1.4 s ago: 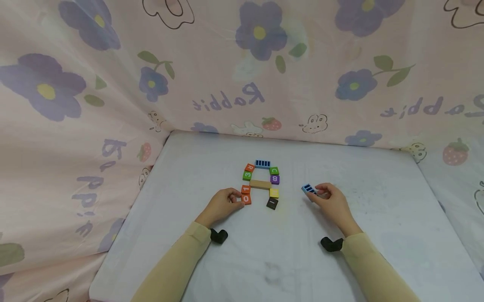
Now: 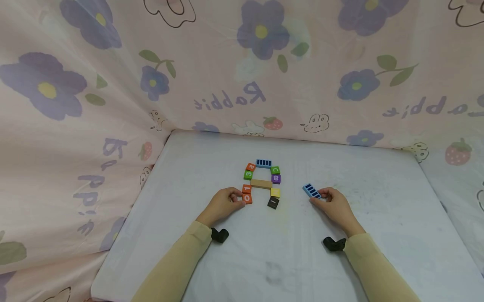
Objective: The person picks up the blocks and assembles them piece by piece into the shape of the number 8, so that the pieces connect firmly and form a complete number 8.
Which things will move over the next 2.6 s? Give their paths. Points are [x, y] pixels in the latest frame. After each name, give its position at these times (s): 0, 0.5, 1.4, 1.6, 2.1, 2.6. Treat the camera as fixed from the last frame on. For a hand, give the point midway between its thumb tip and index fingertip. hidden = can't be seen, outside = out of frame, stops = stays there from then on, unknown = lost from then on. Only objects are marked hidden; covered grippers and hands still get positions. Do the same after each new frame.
blue striped rectangular block: [312, 192] [312, 192] [281, 196] [271, 201] [259, 206] [258, 208]
right hand: [318, 197] [319, 197] [289, 202] [278, 206] [266, 211] [266, 212]

